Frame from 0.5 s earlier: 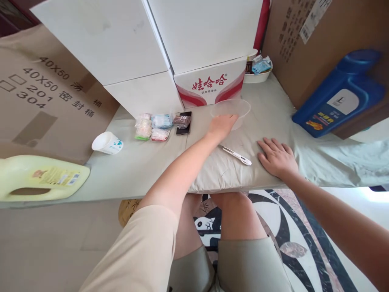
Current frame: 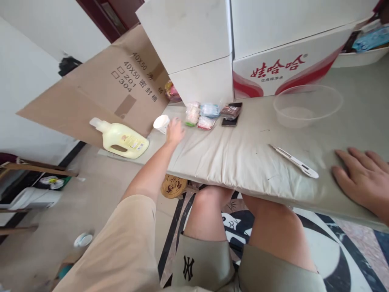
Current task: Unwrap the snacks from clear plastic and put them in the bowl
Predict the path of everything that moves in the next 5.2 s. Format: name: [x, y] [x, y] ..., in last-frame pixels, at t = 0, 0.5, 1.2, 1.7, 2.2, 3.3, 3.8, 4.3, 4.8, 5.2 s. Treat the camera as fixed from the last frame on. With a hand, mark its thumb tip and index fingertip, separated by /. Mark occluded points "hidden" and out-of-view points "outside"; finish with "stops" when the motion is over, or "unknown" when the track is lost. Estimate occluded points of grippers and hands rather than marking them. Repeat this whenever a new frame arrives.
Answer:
white paper cup with blue print: [162, 124] [169, 113] [247, 108] [259, 113] [263, 105] stops
white utility knife: [295, 161] [295, 161] [295, 161] [295, 161] [295, 161] [295, 161] [295, 161] [292, 158] [289, 149] [260, 145]
brown snack packets: [230, 111] [230, 111] hidden hidden hidden [212, 153] [214, 152] [216, 149] [226, 147] [237, 139]
clear plastic wrap: [230, 110] [230, 110] hidden hidden hidden [212, 153] [213, 152] [216, 148] [226, 146] [237, 138]
left hand: [186, 130]/[185, 123] [181, 121]/[182, 120] [238, 119]/[239, 113] [240, 108]/[248, 101] [248, 97]/[247, 97] [207, 141]/[216, 141] [211, 145]/[214, 144] [215, 148]/[211, 145] [227, 147]/[225, 141] [237, 139]/[236, 134]
right hand: [334, 162]/[337, 152] [332, 160]/[336, 152] [335, 161]/[336, 151] [334, 160]/[336, 149] [334, 160]/[335, 149] [334, 163]/[340, 150] [337, 163]/[337, 151] [305, 162]/[307, 158] [284, 160]/[283, 154] [261, 155]/[257, 158]

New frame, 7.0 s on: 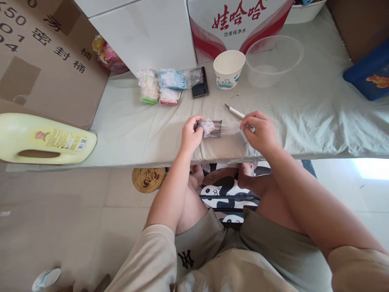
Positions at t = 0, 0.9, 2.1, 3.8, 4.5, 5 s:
brown snack packets: [210, 128] [219, 131] [207, 135] [258, 67] [263, 76] [263, 76]
clear plastic wrap: [221, 127] [225, 129] [204, 135] [200, 135] [205, 135] [212, 141]
left hand: [204, 129]/[203, 120] [194, 127]/[193, 121] [180, 128]/[179, 127] [179, 118]/[178, 120] [181, 122]/[188, 123] [194, 126]/[190, 124]
right hand: [245, 128]/[238, 130] [264, 115]/[255, 107] [233, 139]/[226, 143] [254, 58]/[259, 55] [218, 126]/[221, 128] [234, 127]/[236, 129]

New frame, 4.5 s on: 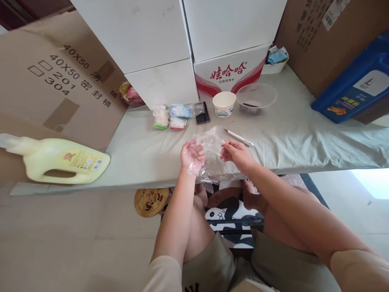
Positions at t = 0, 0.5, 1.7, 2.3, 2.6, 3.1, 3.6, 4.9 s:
clear plastic wrap: [210, 152] [216, 157] [215, 159] [216, 156] [216, 153] [218, 157] [218, 177] [212, 158]
left hand: [190, 142]/[195, 142] [200, 145]/[196, 144] [190, 152]/[186, 151] [195, 157]/[187, 161] [191, 147]/[186, 148] [192, 152]/[188, 145] [194, 155]/[192, 147] [191, 142]/[200, 152]
right hand: [221, 143]/[224, 145] [234, 145]/[235, 146] [240, 140]/[235, 138] [242, 139]/[243, 142] [234, 144]/[237, 138] [243, 140]/[244, 128] [217, 176]/[221, 174] [222, 142]/[224, 152]

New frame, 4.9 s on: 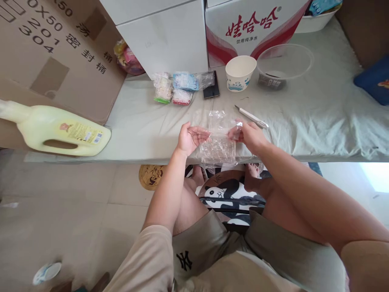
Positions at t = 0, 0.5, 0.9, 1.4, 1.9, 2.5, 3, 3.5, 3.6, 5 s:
clear plastic wrap: [218, 140] [222, 128] [220, 130] [221, 127] [228, 125] [225, 127] [236, 38] hidden hidden hidden
clear plastic wrap: [187, 80] [187, 80] [187, 80] [187, 80] [187, 80] [187, 80] [187, 80] [187, 80] [187, 80] [196, 81]
left hand: [196, 119]/[205, 132] [209, 133]/[209, 124] [208, 129]/[206, 127] [199, 128]/[192, 123] [220, 123]/[215, 120] [227, 129]/[222, 128] [229, 55]/[232, 55] [246, 77]/[249, 75] [231, 60]/[232, 61] [183, 85]/[183, 82]
right hand: [232, 121]/[232, 133] [232, 125]/[236, 106] [225, 127]/[229, 129] [232, 126]/[238, 119] [234, 121]/[234, 126] [225, 130]/[226, 128] [228, 120]/[224, 120] [230, 109]/[227, 109] [228, 110]/[225, 111] [224, 115]/[221, 116]

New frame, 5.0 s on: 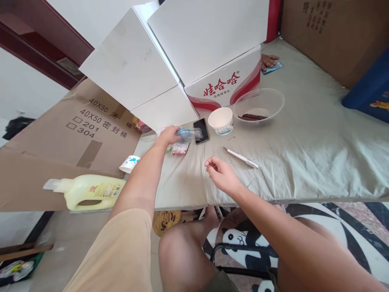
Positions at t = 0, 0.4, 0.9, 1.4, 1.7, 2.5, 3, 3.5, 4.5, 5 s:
white utility knife: [241, 157] [241, 157] [241, 157] [241, 157] [241, 157] [233, 158] [233, 156] [228, 154] [256, 148] [252, 150]
blue snack packets: [184, 133] [183, 141] [216, 172] [209, 171] [203, 168] [191, 167] [171, 167] [183, 167] [229, 161] [221, 166]
clear plastic wrap: [188, 133] [179, 137] [211, 168] [204, 172] [198, 171] [183, 173] [169, 171] [179, 171] [229, 164] [221, 168]
small wrapped blue snack pack: hidden [182, 157] [208, 191] hidden hidden hidden [183, 173] stops
left hand: [179, 138]/[179, 135] [183, 147]/[184, 143] [217, 194]/[210, 160] [209, 175]/[207, 162] [199, 167]/[200, 159] [179, 166]/[191, 160] [167, 165]/[166, 157] [181, 169]/[180, 158] [233, 164]/[224, 157] [201, 161]/[194, 152]
right hand: [208, 168]/[206, 168] [209, 158]/[209, 155] [214, 162]/[215, 156] [218, 170]/[208, 168] [210, 182]/[202, 175] [229, 166]/[227, 155] [233, 165]/[231, 154] [233, 163]/[234, 165] [261, 157]/[258, 142] [254, 158]/[247, 161]

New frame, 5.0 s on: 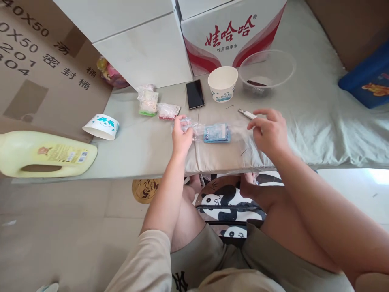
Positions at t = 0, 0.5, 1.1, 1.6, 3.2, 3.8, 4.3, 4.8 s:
blue snack packets: [216, 133] [215, 134] [221, 140] [222, 140] hidden [261, 81] stops
clear plastic wrap: [219, 134] [212, 138] [219, 144] [218, 141] [229, 137] [230, 136] [211, 154] [224, 160]
right hand: [252, 127]/[244, 130] [235, 143]/[231, 145] [223, 142]/[230, 131] [223, 145]/[230, 129] unknown

